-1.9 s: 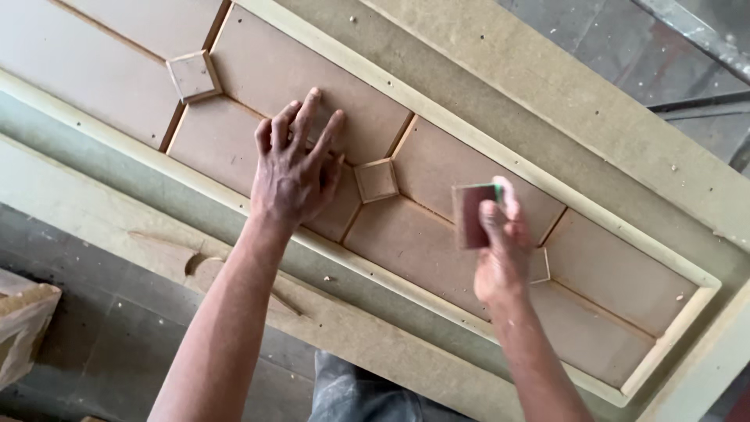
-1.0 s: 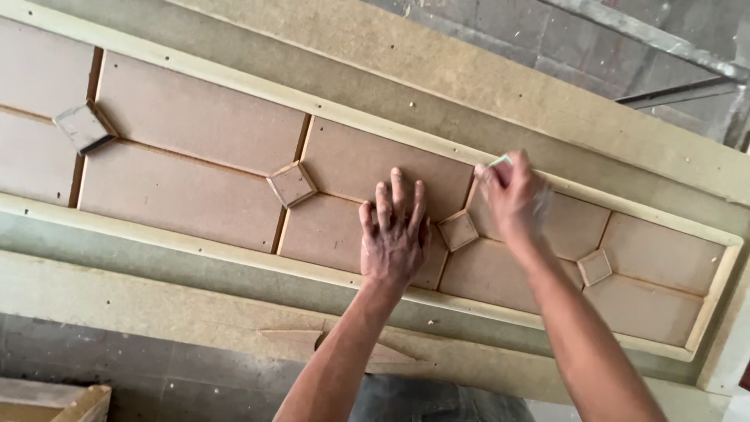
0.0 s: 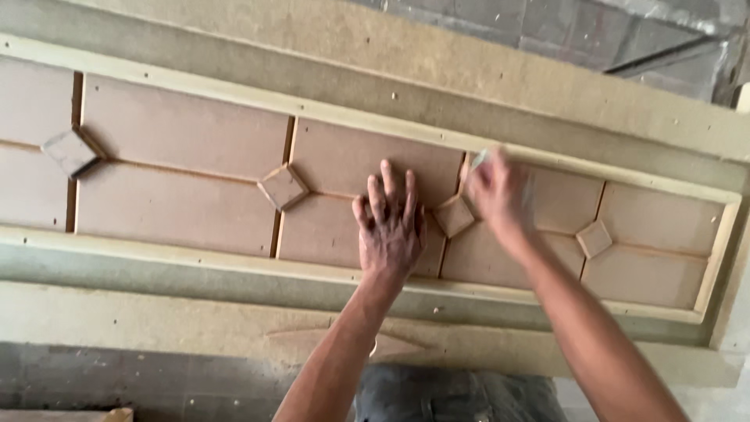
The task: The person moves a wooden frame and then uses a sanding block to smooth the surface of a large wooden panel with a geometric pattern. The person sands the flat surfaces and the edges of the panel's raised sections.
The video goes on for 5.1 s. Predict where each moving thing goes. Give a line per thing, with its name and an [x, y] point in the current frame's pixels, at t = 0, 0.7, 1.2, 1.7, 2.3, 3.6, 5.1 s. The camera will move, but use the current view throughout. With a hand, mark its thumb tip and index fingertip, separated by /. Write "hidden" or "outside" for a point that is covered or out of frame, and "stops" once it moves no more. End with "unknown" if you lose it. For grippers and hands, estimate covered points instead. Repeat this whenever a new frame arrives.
maroon sanding block with green edge: [479, 166] [479, 175] [462, 219] [432, 196] [431, 146] [434, 128] [405, 206]
left hand: [417, 208]/[406, 172] [423, 207]/[411, 168] [467, 235]/[440, 202] [437, 188]/[428, 166] [438, 142]/[430, 125] [437, 134]/[433, 117] [416, 201]/[409, 191]
right hand: [460, 167]/[484, 160] [465, 170]/[486, 162] [485, 216]/[473, 215] [468, 216]/[465, 212] [502, 144]/[522, 124] [506, 147]/[525, 127] [511, 148]/[531, 128]

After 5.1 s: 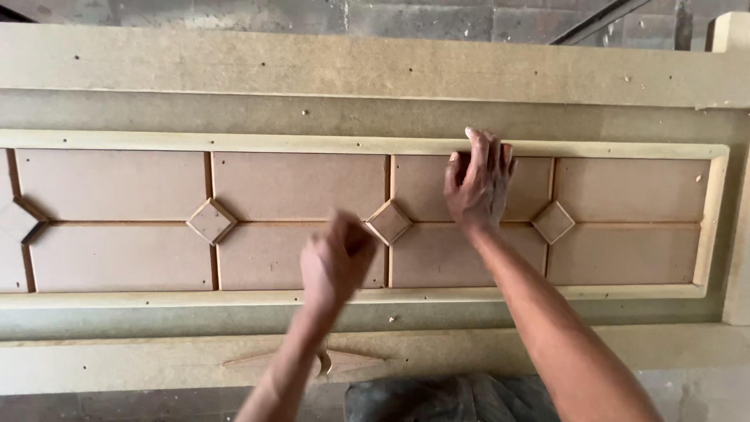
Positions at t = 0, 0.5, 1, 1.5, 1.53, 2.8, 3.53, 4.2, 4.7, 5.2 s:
maroon sanding block with green edge: [357, 238] [375, 242] [374, 248] hidden hidden [379, 257] [424, 291] [447, 261] [440, 269] [434, 251]
left hand: [368, 230]/[358, 222] [382, 245]/[366, 233] [383, 253]/[364, 244] [379, 262]/[376, 251] [377, 268]/[380, 253] [383, 256]/[368, 253] [415, 315]/[419, 313] [286, 280]/[278, 277] [288, 273]/[279, 268] [288, 268]/[278, 261]
right hand: [455, 154]/[471, 129] [452, 156]/[466, 131] [452, 160]/[466, 134] [455, 162]/[469, 138] [455, 162]/[469, 137] [457, 164]/[469, 139] [431, 290]/[422, 283] [425, 259]/[437, 255] [421, 269]/[438, 263] [417, 265]/[430, 256]

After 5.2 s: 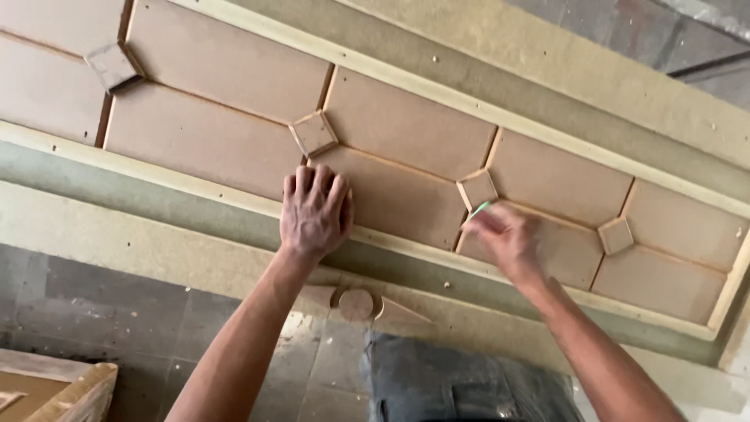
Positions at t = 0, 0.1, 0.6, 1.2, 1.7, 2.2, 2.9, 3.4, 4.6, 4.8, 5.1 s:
maroon sanding block with green edge: [483, 218] [494, 210] [477, 242] [471, 162] [388, 129] [404, 137] [445, 165] [380, 170] [414, 177] [417, 175] [436, 183]
left hand: [350, 186]/[344, 176] [352, 185]/[346, 176] [357, 186]/[351, 170] [360, 191]/[354, 166] [364, 194]/[356, 165] [360, 193]/[352, 160] [362, 196]/[354, 162] [359, 184]/[353, 156] [348, 186]/[347, 157] stops
right hand: [462, 226]/[475, 222] [466, 221]/[478, 221] [459, 240]/[475, 230] [454, 178]/[467, 158] [377, 142]/[396, 127] [389, 145]/[405, 127] [432, 169]/[445, 155] [404, 180]/[377, 158] [423, 183]/[396, 161] [429, 191]/[399, 160] [437, 192]/[417, 170]

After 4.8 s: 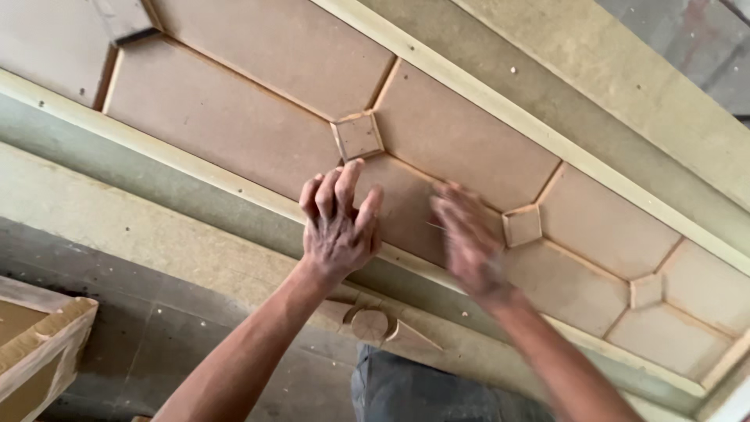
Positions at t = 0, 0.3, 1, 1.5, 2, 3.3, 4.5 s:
maroon sanding block with green edge: [445, 213] [462, 222] [456, 221] [393, 199] [368, 179] [445, 159] [432, 86]
left hand: [369, 210]/[375, 185] [366, 208]/[373, 184] [363, 209]/[368, 183] [372, 208]/[369, 180] [371, 207]/[372, 179] [300, 117]/[290, 75] [317, 130]/[300, 81]
right hand: [453, 229]/[430, 197] [461, 229]/[444, 205] [450, 222]/[429, 201] [398, 200]/[384, 176] [394, 199]/[380, 173] [432, 142]/[445, 140] [411, 73]/[420, 82]

